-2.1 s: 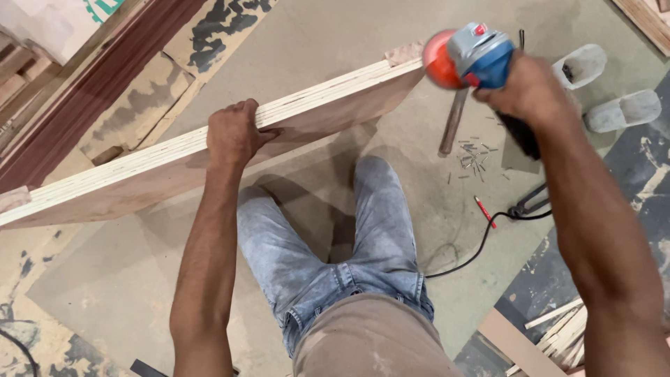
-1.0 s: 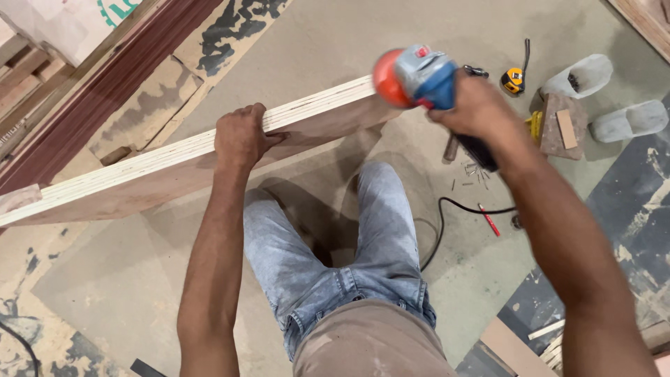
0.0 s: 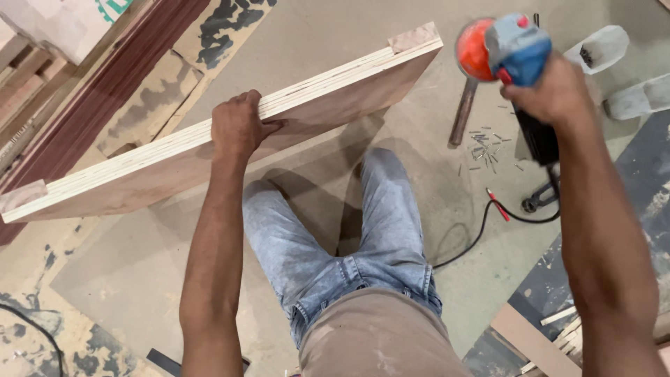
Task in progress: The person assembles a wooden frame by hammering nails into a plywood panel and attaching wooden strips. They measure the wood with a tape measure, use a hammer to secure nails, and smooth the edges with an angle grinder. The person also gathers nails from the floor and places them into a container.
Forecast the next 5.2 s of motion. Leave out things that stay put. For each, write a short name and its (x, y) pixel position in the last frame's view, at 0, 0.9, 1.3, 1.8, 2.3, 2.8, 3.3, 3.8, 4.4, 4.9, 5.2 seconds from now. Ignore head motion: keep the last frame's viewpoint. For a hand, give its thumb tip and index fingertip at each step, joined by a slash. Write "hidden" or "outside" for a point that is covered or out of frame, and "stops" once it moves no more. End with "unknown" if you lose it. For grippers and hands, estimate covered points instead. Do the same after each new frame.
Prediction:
plywood panel with wooden strips: (225, 147) (239, 105) (232, 192) (253, 35) (398, 116) (423, 103) (448, 59) (512, 44) (563, 13) outside outside
blue angle grinder with orange disc: (521, 61) (441, 205) (441, 205) (441, 205) (441, 205) (441, 205) (441, 205) (427, 231) outside outside hidden
left hand: (284, 125)/(254, 107) (262, 123)/(223, 113) (255, 174)/(265, 161) (205, 86)/(220, 81) (342, 98)/(349, 117) (323, 118)/(332, 121) (389, 113)/(385, 92) (466, 83)/(467, 64) (526, 49)/(535, 17) (556, 40)/(561, 10) (555, 43)/(565, 11)
right hand: (505, 92)/(531, 66) (421, 87)/(475, 22) (383, 138)/(393, 98) (442, 114)/(469, 101) (452, 220)/(447, 235) (501, 172)/(488, 176) (573, 156)/(549, 148) (408, 237)/(431, 237) outside outside (660, 191)/outside

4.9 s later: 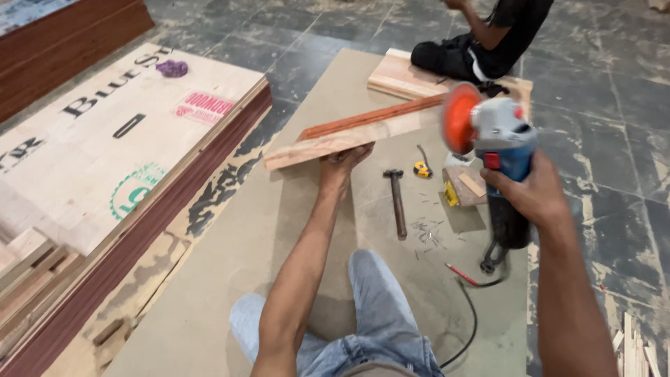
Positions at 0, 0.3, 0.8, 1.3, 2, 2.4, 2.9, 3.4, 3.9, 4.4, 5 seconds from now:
plywood panel with wooden strips: (361, 128) (354, 131) (381, 123) (374, 123) (346, 140) (359, 133) (362, 132) (366, 134) (378, 132) (354, 144) (352, 136)
blue angle grinder with orange disc: (505, 152) (436, 148) (325, 182) (340, 192) (466, 157) (516, 139) (534, 144) (420, 178) (267, 235) (403, 185) (550, 145)
left hand: (362, 146)/(358, 136) (365, 147)/(361, 136) (376, 143)/(366, 128) (355, 143)/(347, 129) (347, 155)/(341, 142) (347, 151)/(343, 140) (352, 153)/(344, 140) (364, 154)/(357, 141) (372, 159)/(365, 144) (358, 159)/(351, 145) (343, 156)/(341, 145)
right hand: (482, 172)/(509, 147) (439, 170)/(464, 136) (359, 194)/(378, 148) (371, 199)/(395, 160) (461, 174)/(490, 142) (489, 164)/(523, 141) (504, 161)/(539, 141) (443, 183)/(469, 146) (345, 217)/(357, 159) (422, 191)/(452, 156) (521, 145)/(552, 133)

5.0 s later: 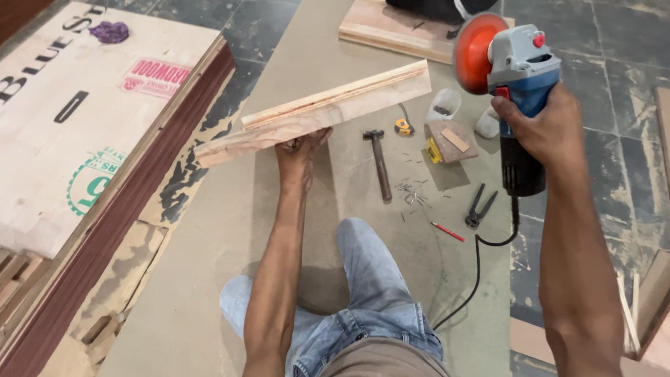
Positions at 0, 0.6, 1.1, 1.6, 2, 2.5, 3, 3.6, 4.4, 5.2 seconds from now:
plywood panel with wooden strips: (322, 109) (317, 121) (310, 129) (295, 131) (246, 207) (243, 231) (297, 228) (307, 241) (271, 41) (295, 108)
blue angle grinder with orange disc: (523, 92) (336, 128) (391, 110) (493, 131) (425, 253) (372, 229) stops
left hand: (315, 132)/(312, 120) (329, 135)/(315, 120) (315, 142)/(313, 133) (288, 148)/(288, 139) (239, 272)/(247, 257) (246, 320)/(242, 323) (344, 345)/(349, 339) (254, 225)/(255, 246) (232, 81)/(217, 82) (263, 140)/(251, 134)
right hand: (497, 102)/(528, 86) (384, 163)/(403, 112) (409, 153)/(433, 110) (478, 163)/(507, 143) (432, 279)/(454, 267) (352, 218)/(352, 216) (324, 202)/(347, 209) (325, 208)/(344, 211) (317, 83)/(325, 65) (402, 212)/(438, 200)

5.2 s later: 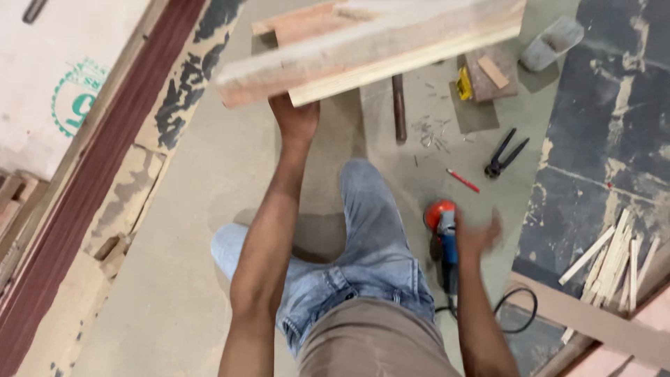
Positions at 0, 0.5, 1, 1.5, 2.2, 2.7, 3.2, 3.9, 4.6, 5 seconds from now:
plywood panel with wooden strips: (372, 47) (397, 62) (392, 58) (398, 57) (438, 41) (413, 46) (381, 32) (395, 42) (383, 42) (396, 47)
blue angle grinder with orange disc: (447, 239) (437, 253) (557, 187) (591, 130) (412, 116) (359, 123) (558, 96) (420, 116) (602, 121) (427, 151)
left hand: (318, 83)/(304, 70) (337, 99)/(320, 78) (340, 86)/(319, 65) (345, 83)/(326, 62) (356, 78)/(329, 54) (354, 82)/(337, 58) (333, 69)/(315, 52) (330, 74)/(315, 54) (327, 74)/(308, 52) (340, 78)/(325, 59)
right hand: (455, 205)/(501, 202) (424, 257)/(445, 254) (563, 182)/(552, 175) (545, 147)/(610, 118) (403, 154)/(446, 108) (361, 166)/(401, 117) (514, 128)/(580, 97) (409, 155)/(458, 106) (553, 130)/(602, 116) (416, 191)/(463, 151)

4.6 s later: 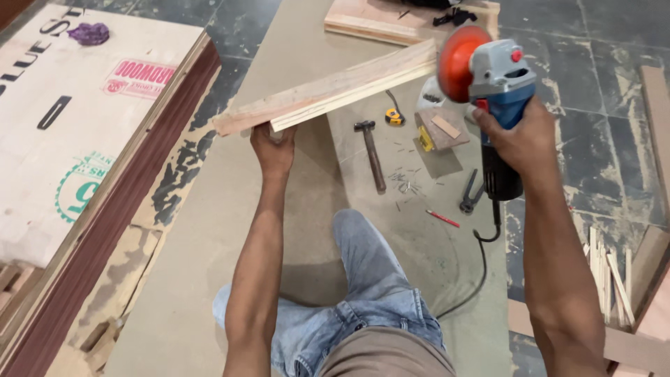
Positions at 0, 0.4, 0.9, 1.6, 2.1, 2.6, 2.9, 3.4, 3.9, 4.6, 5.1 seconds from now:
plywood panel with wooden strips: (333, 90) (343, 91) (341, 96) (341, 97) (337, 97) (351, 89) (337, 94) (326, 126) (298, 195) (266, 195) (267, 155)
blue angle grinder with orange disc: (502, 99) (390, 154) (516, 115) (499, 96) (447, 108) (358, 122) (471, 89) (476, 226) (465, 288) (410, 249) (410, 249)
left hand: (296, 123)/(277, 111) (307, 123)/(292, 113) (306, 125)/(290, 114) (305, 131)/(288, 119) (308, 128)/(294, 118) (309, 129)/(297, 120) (309, 126)/(293, 116) (290, 160)/(276, 150) (291, 303)/(290, 299) (244, 278)/(246, 277) (230, 255)/(239, 245)
right hand: (475, 116)/(506, 99) (389, 189)/(414, 148) (494, 131)/(524, 115) (479, 123)/(509, 102) (447, 137)/(476, 104) (378, 164)/(401, 121) (460, 119)/(487, 83) (468, 244)/(487, 232) (454, 300)/(482, 293) (319, 206)/(320, 212) (251, 161)/(263, 162)

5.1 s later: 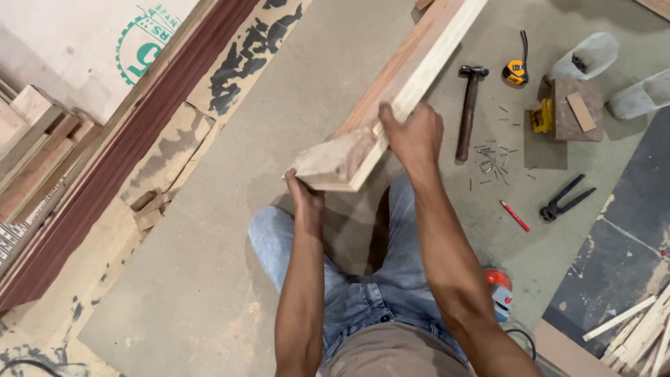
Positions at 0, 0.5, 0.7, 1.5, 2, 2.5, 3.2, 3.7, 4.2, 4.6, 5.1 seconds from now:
plywood panel with wooden strips: (393, 89) (351, 81) (332, 88) (364, 51) (374, 49) (266, 94) (118, 19) (91, 35) hidden hidden hidden
left hand: (293, 171)/(305, 161) (287, 163)/(300, 152) (270, 158)/(291, 147) (308, 171)/(266, 155) (319, 161)/(295, 164) (247, 222)/(243, 234) (94, 76)/(106, 92) (129, 181)/(145, 177) (248, 213)/(256, 219) (387, 193)/(384, 188) (496, 172)/(490, 166)
right hand: (383, 107)/(394, 111) (324, 101)/(357, 87) (312, 94)/(341, 80) (372, 109)/(367, 117) (369, 145)/(354, 149) (336, 158)/(344, 172) outside (133, 54)/(148, 58) (286, 210)/(284, 212) (416, 209)/(416, 210) (565, 188)/(562, 186)

